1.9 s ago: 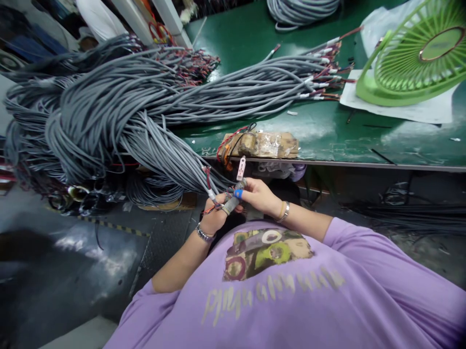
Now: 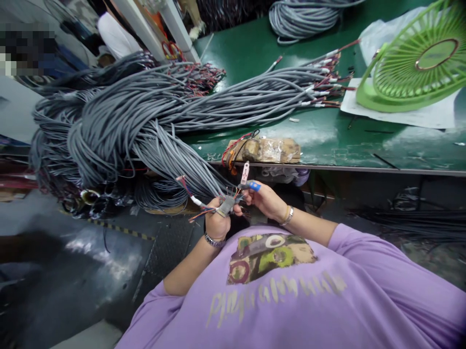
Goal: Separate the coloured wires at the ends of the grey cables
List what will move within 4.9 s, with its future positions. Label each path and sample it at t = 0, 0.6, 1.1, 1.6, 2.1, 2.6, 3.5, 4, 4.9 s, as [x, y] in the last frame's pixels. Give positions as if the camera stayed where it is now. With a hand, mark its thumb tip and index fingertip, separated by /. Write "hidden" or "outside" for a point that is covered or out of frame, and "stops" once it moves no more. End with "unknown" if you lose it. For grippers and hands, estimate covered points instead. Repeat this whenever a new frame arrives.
left hand: [231, 198]/[233, 203] [242, 193]/[243, 198] [244, 193]/[244, 199] [240, 193]/[242, 197] [242, 192]/[243, 196] [238, 194]/[240, 197] [239, 194]/[239, 197] [238, 199]/[239, 204] [239, 198]/[241, 202]
right hand: [249, 182]/[246, 189] [252, 163]/[244, 178] [253, 157]/[240, 174] [249, 166]/[244, 177] [250, 161]/[241, 173] [247, 167]/[240, 175] [250, 160]/[243, 174] [244, 194]/[243, 194] [241, 194]/[248, 194]

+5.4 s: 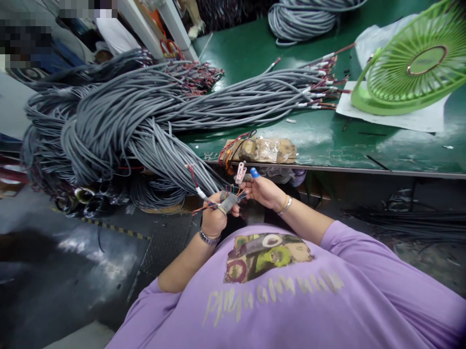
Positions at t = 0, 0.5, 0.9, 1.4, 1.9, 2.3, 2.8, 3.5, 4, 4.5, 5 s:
left hand: [235, 197]/[236, 201] [239, 192]/[239, 197] [240, 193]/[240, 200] [236, 191]/[236, 196] [237, 191]/[237, 196] [235, 197]/[237, 204] [241, 201]/[241, 209] [230, 195]/[232, 200] [237, 189]/[240, 195] [237, 191]/[238, 196] [233, 192]/[234, 196]
right hand: [246, 170]/[241, 183] [247, 160]/[239, 176] [248, 157]/[237, 172] [246, 164]/[237, 174] [247, 160]/[238, 172] [244, 196]/[242, 195] [238, 196]/[242, 197] [248, 170]/[246, 181] [249, 160]/[239, 177] [249, 156]/[237, 172] [246, 163]/[239, 174]

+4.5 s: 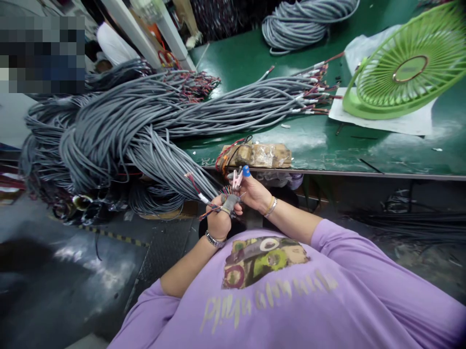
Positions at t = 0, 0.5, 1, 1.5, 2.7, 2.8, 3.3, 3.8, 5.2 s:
bunch of grey cables with coloured wire ends: [173, 169] [173, 167] [173, 168] [175, 168] [172, 168] [172, 169] [165, 168] [156, 182] [153, 191]
left hand: [233, 197]/[235, 201] [229, 198]/[231, 202] [231, 197]/[233, 201] [231, 202]/[232, 207] [231, 195]/[233, 198] [231, 196]/[233, 198] [230, 202]/[233, 203] [225, 205]/[224, 197] [226, 222]/[229, 209]
right hand: [245, 162]/[233, 177] [242, 169]/[235, 180] [242, 163]/[234, 175] [240, 181]/[235, 192] [242, 165]/[234, 180] [241, 163]/[233, 177] [251, 168]/[240, 183] [237, 207]/[239, 205] [228, 218]/[234, 215]

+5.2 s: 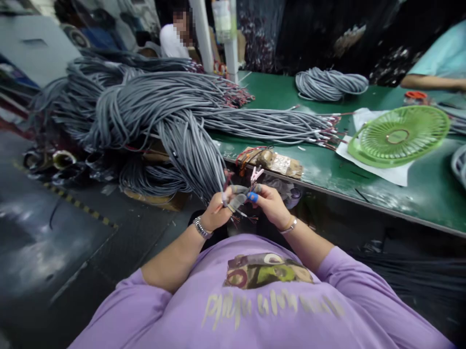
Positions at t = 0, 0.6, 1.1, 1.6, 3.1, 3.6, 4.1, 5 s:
bunch of grey cables with coloured wire ends: [194, 155] [208, 148] stops
left hand: [245, 201]/[247, 194] [250, 202]/[240, 209] [243, 188]/[241, 195] [246, 196]/[244, 199] [243, 193]/[241, 199] [243, 191]/[242, 198] [242, 190]/[241, 195] [241, 187]/[239, 192]
right hand: [248, 197]/[250, 199] [246, 191]/[248, 193] [247, 190]/[250, 193] [244, 187]/[246, 190] [245, 187]/[245, 188] [246, 184]/[248, 190] [247, 185]/[248, 190] [247, 194]/[249, 198]

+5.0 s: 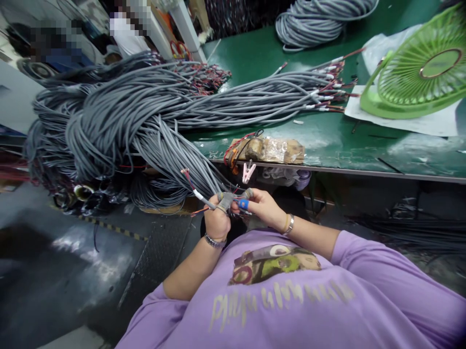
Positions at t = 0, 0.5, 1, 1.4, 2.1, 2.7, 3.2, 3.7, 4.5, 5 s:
left hand: [232, 194]/[232, 200] [242, 193]/[237, 201] [248, 193]/[243, 201] [241, 194]/[241, 202] [243, 189]/[242, 198] [242, 192]/[241, 200] [240, 189]/[241, 195] [239, 189]/[240, 194] [242, 190]/[243, 195] [240, 195]/[242, 201]
right hand: [239, 204]/[244, 205] [254, 165]/[241, 177] [254, 159]/[243, 170] [251, 165]/[244, 174] [252, 157]/[243, 172] [259, 157]/[244, 171] [254, 159]/[244, 173] [250, 158]/[244, 169] [253, 156]/[244, 170] [259, 157]/[244, 172]

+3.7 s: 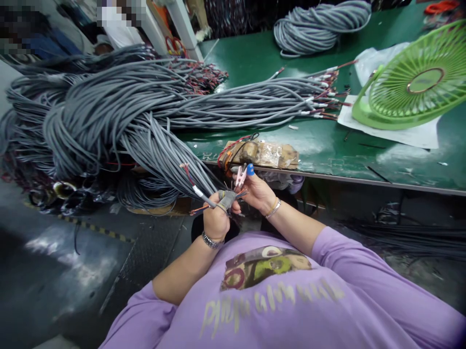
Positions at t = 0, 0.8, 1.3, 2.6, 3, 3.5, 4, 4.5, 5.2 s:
left hand: [232, 193]/[233, 199] [235, 194]/[236, 199] [233, 200]/[234, 206] [236, 205]/[237, 213] [239, 205]/[239, 213] [243, 214]/[241, 221] [232, 200]/[233, 206] stops
right hand: [244, 162]/[238, 172] [247, 160]/[238, 173] [254, 161]/[238, 176] [240, 197]/[242, 199] [240, 199]/[242, 199] [234, 205]/[240, 204] [237, 196]/[239, 197] stops

